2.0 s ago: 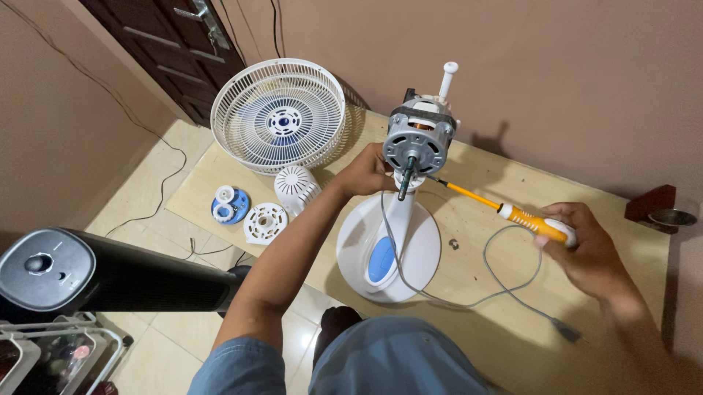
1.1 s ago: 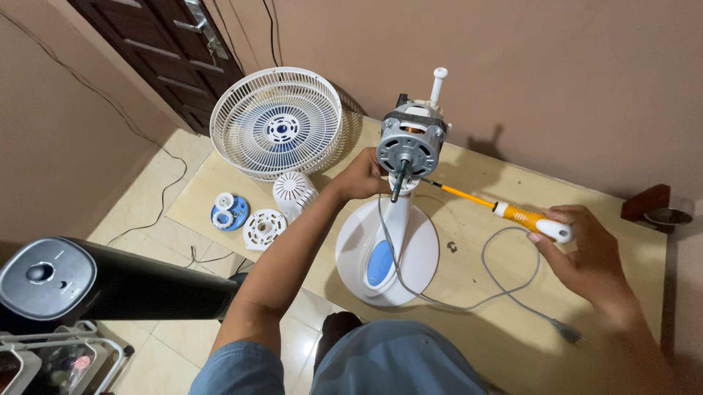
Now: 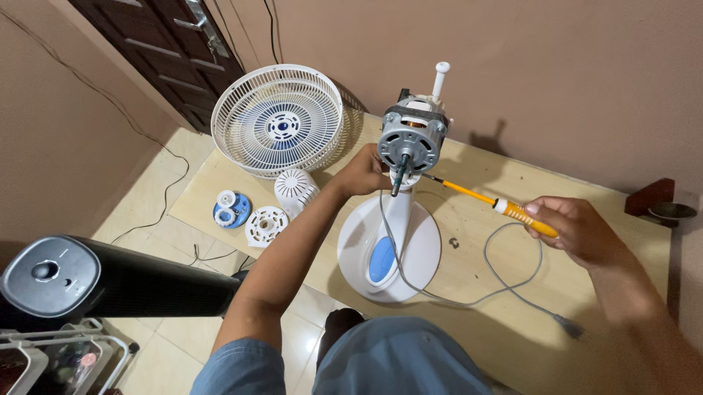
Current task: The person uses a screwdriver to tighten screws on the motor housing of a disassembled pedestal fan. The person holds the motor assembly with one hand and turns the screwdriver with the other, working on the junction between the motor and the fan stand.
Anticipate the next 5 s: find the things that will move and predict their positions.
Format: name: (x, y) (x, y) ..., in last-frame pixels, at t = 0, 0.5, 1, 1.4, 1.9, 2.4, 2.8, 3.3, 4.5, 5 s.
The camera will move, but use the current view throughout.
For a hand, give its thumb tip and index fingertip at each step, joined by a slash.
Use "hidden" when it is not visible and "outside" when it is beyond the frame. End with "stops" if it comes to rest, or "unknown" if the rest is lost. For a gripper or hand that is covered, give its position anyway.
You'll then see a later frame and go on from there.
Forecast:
orange and white screwdriver: (503, 206) (514, 203) (512, 203) (508, 201) (503, 204) (470, 216) (439, 229) (439, 239) (463, 229) (455, 226)
left hand: (403, 190)/(410, 169) (403, 190)/(408, 171) (402, 190)/(409, 169) (411, 205)/(415, 161) (421, 169)/(419, 159) (408, 166)/(409, 163) (406, 170)/(406, 166) (405, 170)/(403, 162) (388, 175)/(393, 169) (384, 176)/(387, 168)
right hand: (528, 208)/(521, 223) (517, 226)/(527, 211) (518, 225)/(526, 212) (518, 226)/(529, 211) (516, 227)/(523, 215) (500, 240)/(496, 227) (486, 251)/(476, 250) (483, 251)/(485, 233) (466, 245)/(476, 230) (440, 217)/(445, 211)

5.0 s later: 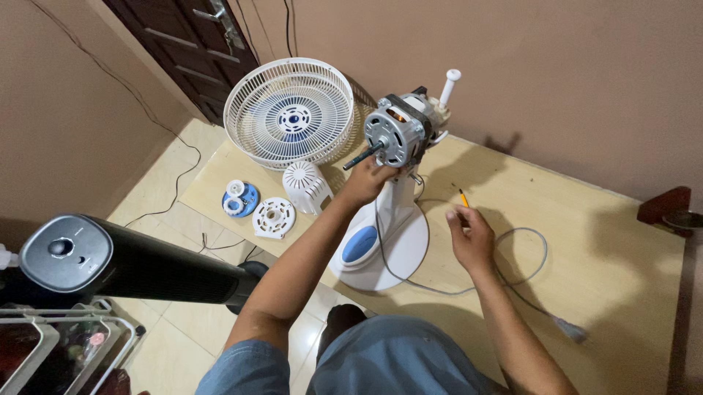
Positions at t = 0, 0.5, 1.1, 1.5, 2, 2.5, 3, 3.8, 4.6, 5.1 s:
white fan stand with exposed motor: (400, 193) (398, 196) (398, 197) (396, 197) (396, 196) (396, 197) (396, 197) (398, 195) (397, 178) (395, 171)
small metal screw: (416, 177) (415, 179) (410, 180) (407, 180) (410, 183) (414, 183) (418, 180) (413, 171) (437, 154) (443, 146)
left hand: (395, 172)/(398, 164) (398, 177)/(402, 170) (399, 174)/(401, 168) (400, 174)/(397, 158) (399, 171)/(395, 159) (399, 172)/(399, 165) (398, 172)/(401, 171) (399, 179)/(403, 170) (381, 156)/(401, 133) (377, 139)/(394, 124)
right hand: (449, 215)/(454, 209) (419, 179)/(414, 191) (413, 183)/(411, 194) (419, 179)/(409, 198) (413, 187)/(419, 189) (415, 187)/(419, 184) (420, 177)/(413, 194) (422, 185)/(427, 186) (409, 173)/(415, 177) (408, 164)/(412, 167)

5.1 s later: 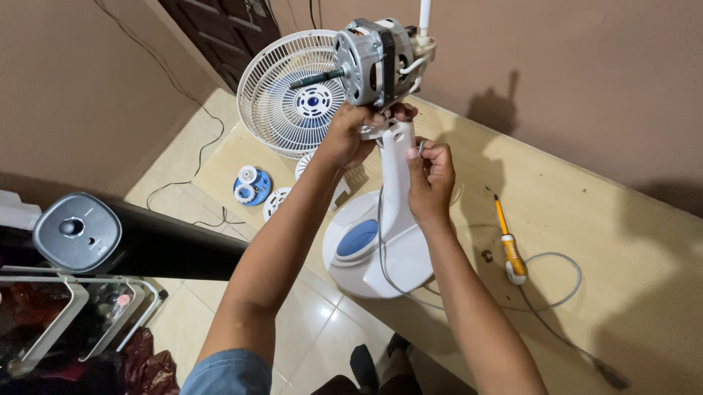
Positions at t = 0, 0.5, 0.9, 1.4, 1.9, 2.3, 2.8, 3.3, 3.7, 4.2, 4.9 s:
white fan stand with exposed motor: (395, 160) (393, 159) (394, 167) (383, 167) (382, 169) (373, 163) (372, 164) (374, 162) (373, 163) (373, 161) (364, 168)
small metal screw: (422, 147) (423, 143) (431, 138) (418, 136) (415, 134) (405, 125) (405, 125) (410, 124) (410, 125) (408, 123) (396, 129)
left hand: (375, 122)/(397, 104) (368, 129)/(391, 111) (371, 136)/(394, 113) (362, 131)/(380, 118) (361, 136)/(378, 106) (356, 125)/(362, 104) (354, 124)/(358, 106) (350, 132)/(351, 107) (324, 120)/(327, 103) (338, 108)/(338, 87) (366, 110)/(368, 97)
right hand: (412, 153)/(418, 156) (414, 147)/(415, 154) (426, 141)/(419, 148) (415, 141)/(411, 146) (412, 139)/(410, 144) (402, 129)/(401, 139) (401, 130)/(400, 138) (406, 130)/(403, 141) (407, 130)/(404, 140) (406, 129)/(403, 141) (392, 133)/(392, 142)

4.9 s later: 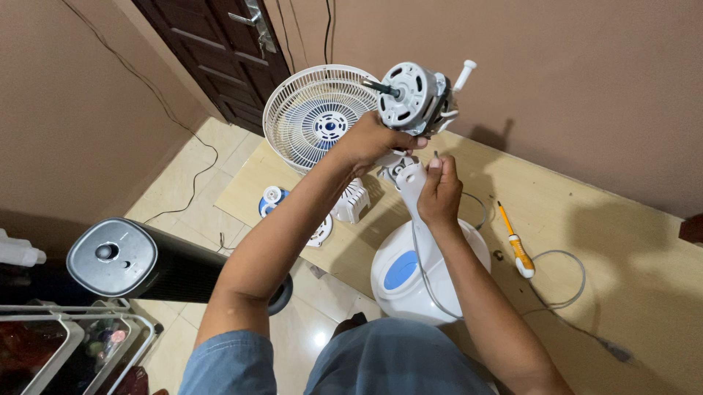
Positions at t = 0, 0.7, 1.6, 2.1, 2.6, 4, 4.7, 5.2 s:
white fan stand with exposed motor: (413, 191) (408, 190) (408, 188) (411, 189) (403, 189) (400, 187) stops
small metal screw: (436, 156) (433, 156) (434, 154) (443, 161) (407, 179) (402, 177) stops
right hand: (435, 160)/(431, 167) (431, 160)/(427, 168) (432, 160)/(428, 165) (439, 171)/(440, 165) (408, 183)/(417, 182) (398, 183)/(405, 177) (393, 184)/(409, 182) (396, 176)/(409, 186)

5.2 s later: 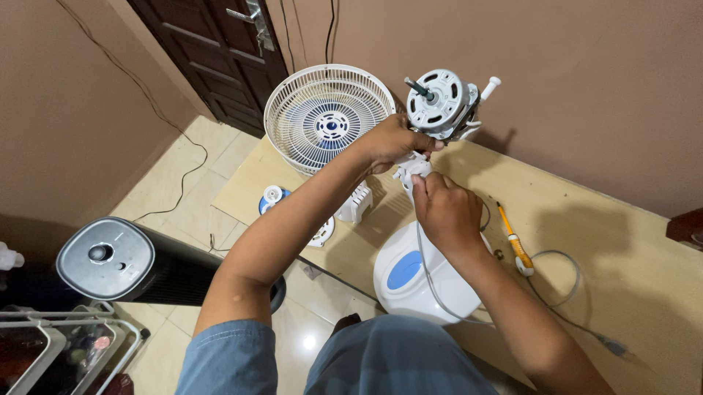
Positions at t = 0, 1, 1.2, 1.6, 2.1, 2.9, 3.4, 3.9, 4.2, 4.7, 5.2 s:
orange and white screwdriver: (513, 238) (513, 238) (513, 238) (513, 236) (536, 206) (494, 228) (479, 224) (472, 219) (471, 226) (477, 216) (475, 220)
white fan stand with exposed motor: (411, 189) (421, 194) (424, 194) (427, 197) (423, 195) stops
right hand: (415, 180)/(428, 190) (439, 185)/(455, 182) (508, 172)/(512, 175) (502, 253)/(525, 243) (539, 223)/(550, 219) (518, 254)/(519, 238) (504, 268)/(493, 239) (488, 266)/(504, 240) (496, 289)/(488, 250) (498, 254)/(525, 227) (512, 275)/(521, 241)

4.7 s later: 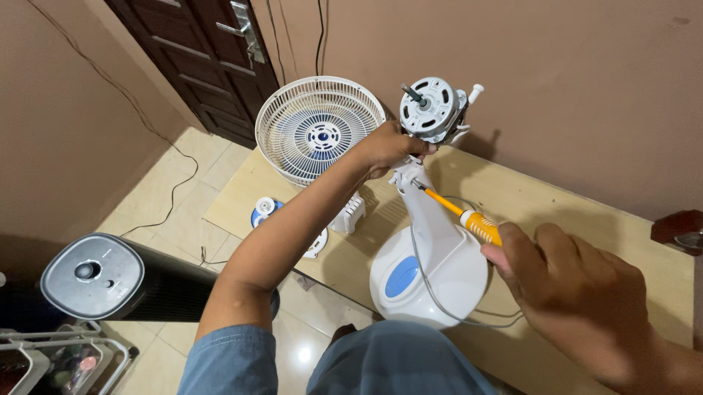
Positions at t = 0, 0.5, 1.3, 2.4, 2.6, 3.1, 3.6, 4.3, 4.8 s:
orange and white screwdriver: (468, 218) (466, 223) (493, 224) (501, 229) (500, 226) (503, 229) (514, 229) (514, 242) (516, 249)
white fan stand with exposed motor: (416, 197) (416, 196) (424, 197) (426, 200) (428, 200) stops
small metal screw: (416, 183) (417, 182) (426, 181) (431, 185) (431, 184) (434, 185) (439, 183) (438, 195) (440, 193)
left hand: (433, 149)/(431, 143) (432, 147)/(430, 141) (440, 146)/(433, 147) (446, 150)/(440, 146) (446, 149)/(440, 141) (448, 149)/(444, 141) (451, 149)/(446, 140) (465, 162)/(456, 138) (465, 163)/(459, 138)
right hand: (490, 257)/(514, 229) (504, 277)/(511, 243) (516, 269)/(550, 240) (528, 284)/(551, 252) (533, 270)/(579, 269) (518, 271)/(550, 252) (524, 255)/(548, 252) (529, 265)/(535, 261) (526, 274)/(533, 267)

